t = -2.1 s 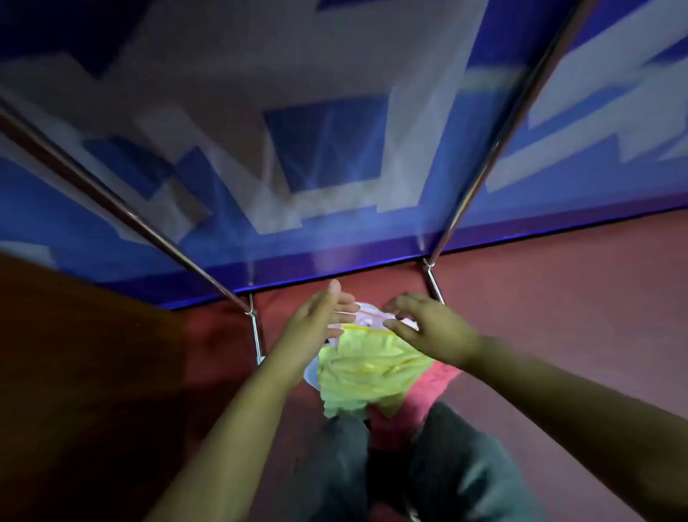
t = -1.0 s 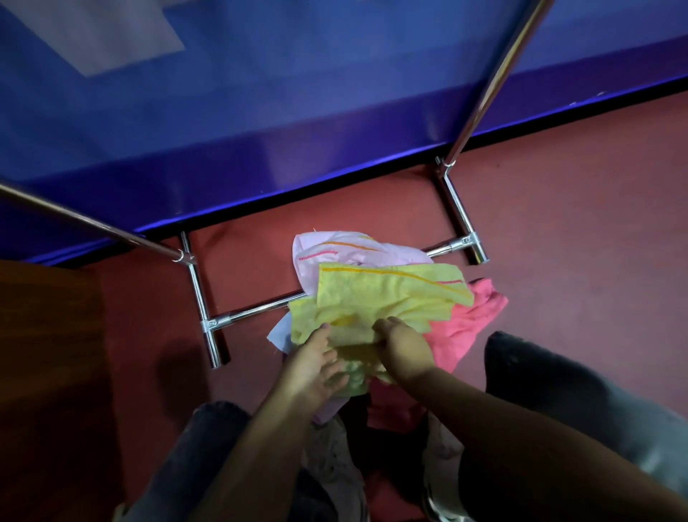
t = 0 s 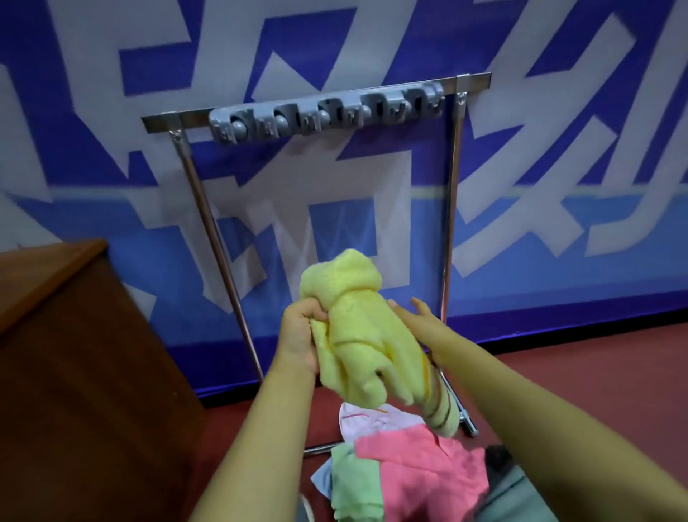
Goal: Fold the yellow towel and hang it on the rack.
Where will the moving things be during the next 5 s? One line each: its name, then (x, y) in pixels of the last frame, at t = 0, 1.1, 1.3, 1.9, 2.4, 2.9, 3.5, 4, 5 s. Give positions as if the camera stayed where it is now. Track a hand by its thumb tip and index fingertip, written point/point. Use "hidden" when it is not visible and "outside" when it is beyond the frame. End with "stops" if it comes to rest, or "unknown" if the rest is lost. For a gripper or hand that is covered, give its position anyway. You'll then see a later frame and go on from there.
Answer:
yellow striped towel: (368, 339) (367, 316) (382, 304) (362, 311) (347, 293) (376, 303) (364, 310) (364, 313) (366, 293)
left hand: (331, 317)/(356, 309) (335, 225)/(338, 224) (360, 256)/(354, 227) (280, 226)/(289, 218) (236, 220)/(235, 223) (259, 252)/(254, 256) (357, 237)/(359, 240) (355, 236)/(363, 236) (354, 280)/(348, 267)
right hand: (386, 299)/(400, 303) (360, 230)/(337, 222) (361, 227)/(345, 218) (404, 271)/(419, 270) (453, 220)/(455, 226) (447, 208)/(452, 219) (372, 225)/(365, 230) (359, 223)/(351, 230) (380, 207)/(373, 213)

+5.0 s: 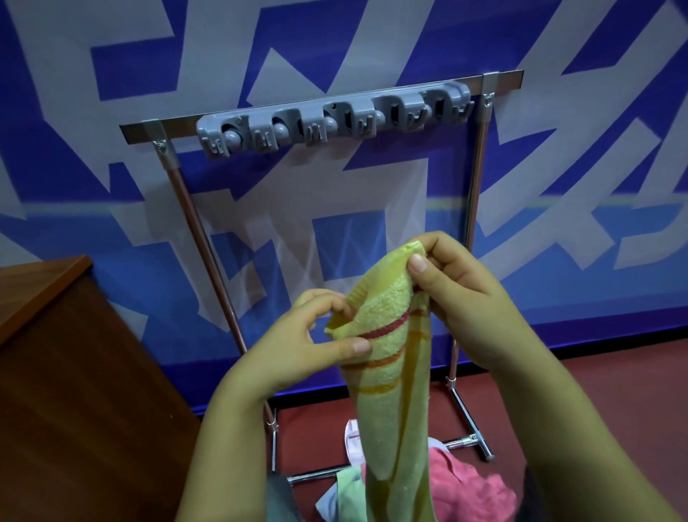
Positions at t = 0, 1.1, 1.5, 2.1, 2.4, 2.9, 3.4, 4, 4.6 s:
yellow striped towel: (392, 382) (394, 361) (389, 371) (385, 386) (390, 388) (398, 405) (388, 408) (381, 385) (387, 395)
left hand: (372, 346)/(362, 320) (309, 282)/(315, 272) (274, 271)/(281, 276) (304, 265)/(313, 254) (365, 272)/(374, 263) (358, 270)/(373, 253) (356, 278)/(371, 240) (351, 313)/(343, 284) (350, 281)/(337, 248)
right hand: (407, 258)/(398, 267) (460, 248)/(452, 250) (478, 239)/(452, 255) (441, 242)/(430, 275) (395, 259)/(387, 273) (377, 281)/(369, 276) (377, 300)/(371, 286) (393, 280)/(380, 284) (404, 269)/(393, 278)

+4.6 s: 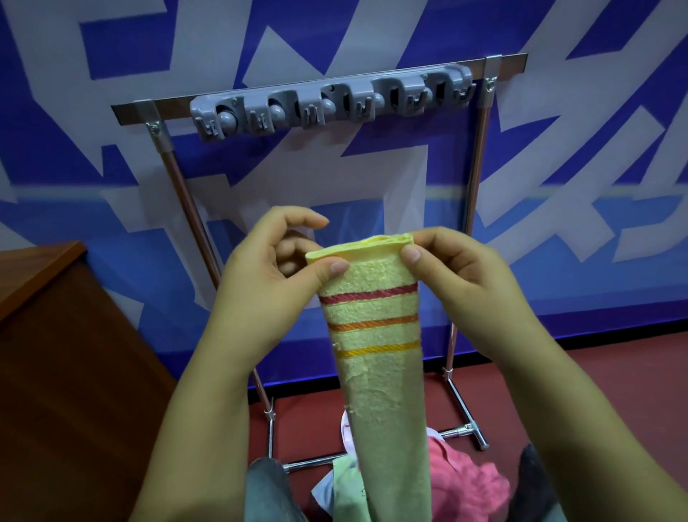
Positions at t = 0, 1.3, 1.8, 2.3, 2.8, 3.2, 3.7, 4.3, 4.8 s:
yellow striped towel: (382, 377) (364, 343) (346, 317) (345, 310) (336, 308) (324, 299) (333, 314) (354, 345) (353, 330)
left hand: (346, 261)/(332, 226) (339, 201)/(336, 189) (328, 177)/(321, 168) (304, 166)/(303, 151) (309, 150)/(311, 135) (303, 140)/(303, 129) (305, 152)/(308, 149) (305, 267)/(329, 287) (335, 288)/(330, 228)
right hand: (401, 250)/(390, 259) (397, 326)/(389, 329) (364, 344)/(373, 345) (384, 330)/(397, 335) (366, 335)/(369, 309) (356, 344)/(323, 309) (354, 342)/(326, 353) (362, 301)/(347, 290) (393, 253)/(374, 210)

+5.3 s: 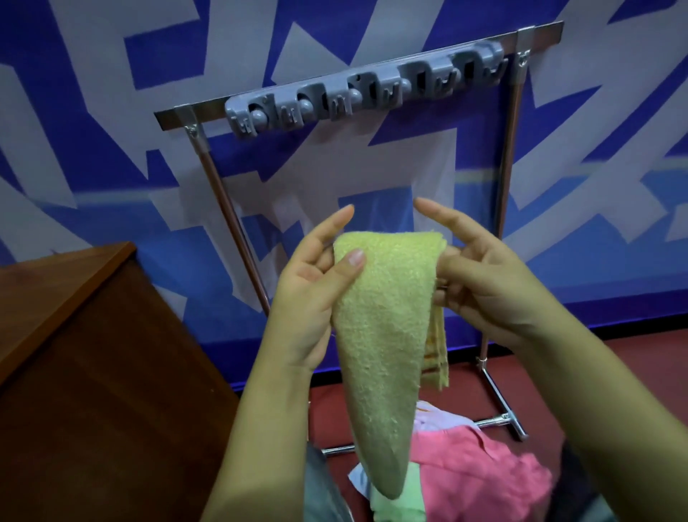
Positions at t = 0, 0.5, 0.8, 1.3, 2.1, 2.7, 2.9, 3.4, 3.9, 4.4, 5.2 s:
yellow striped towel: (387, 339) (419, 342) (414, 339) (398, 334) (402, 336) (395, 314) (407, 335) (401, 312) (362, 298) (302, 232) (242, 123)
left hand: (367, 260)/(360, 212) (393, 286)/(354, 203) (394, 269)/(375, 208) (383, 246)/(371, 202) (399, 260)/(366, 193) (375, 241)/(356, 195) (380, 245)/(357, 198) (387, 216)/(377, 178) (328, 178)/(311, 135) (297, 156)/(240, 132) (229, 129)/(237, 106)
right hand: (424, 275)/(407, 207) (419, 261)/(407, 195) (423, 243)/(419, 194) (413, 280)/(413, 212) (417, 271)/(411, 209) (428, 251)/(415, 198) (419, 251)/(414, 214) (431, 229)/(446, 155) (352, 193)/(335, 185) (231, 106)/(216, 107) (300, 47)/(289, 19)

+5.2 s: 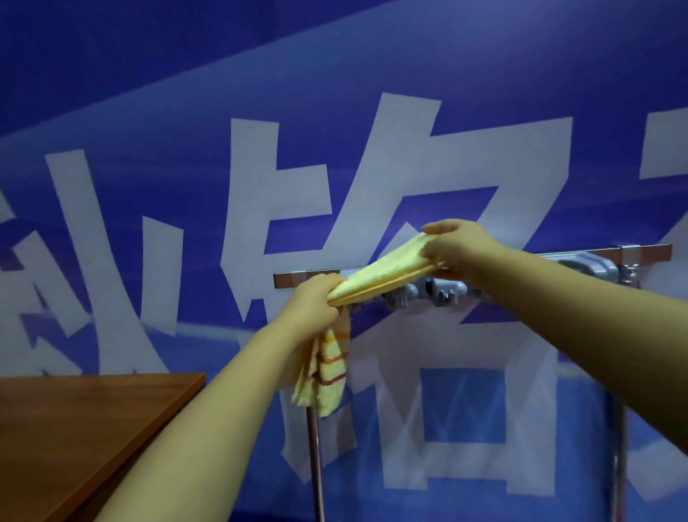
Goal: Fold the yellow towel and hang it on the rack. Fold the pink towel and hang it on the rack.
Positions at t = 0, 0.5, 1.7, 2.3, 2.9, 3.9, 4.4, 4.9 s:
yellow striped towel: (349, 296) (359, 323) (363, 354) stops
left hand: (342, 306)/(352, 286) (345, 310)/(363, 288) outside outside outside outside outside outside
right hand: (425, 254)/(416, 232) (417, 367)/(414, 345) outside outside outside outside outside outside

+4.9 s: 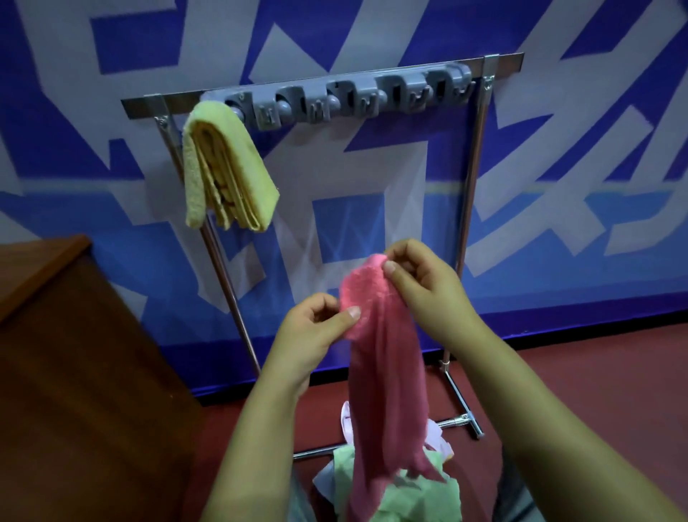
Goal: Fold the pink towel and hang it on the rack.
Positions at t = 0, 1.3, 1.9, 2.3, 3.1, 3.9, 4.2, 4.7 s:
pink towel: (387, 377) (369, 352) (379, 340) (378, 372) (388, 384) (386, 367) (391, 356) (372, 356)
left hand: (359, 312)/(357, 312) (235, 234)/(242, 233) (212, 250)/(213, 254) (287, 288)/(286, 287) (380, 290)/(388, 270) (378, 298)/(366, 273) (377, 334)/(365, 316) (321, 302)/(298, 285)
right hand: (382, 264)/(381, 269) (429, 304)/(448, 302) (506, 242)/(477, 249) (441, 263)/(436, 266) (385, 277)/(380, 282) (405, 259)/(398, 276) (411, 251)/(401, 267) (442, 243)/(425, 249)

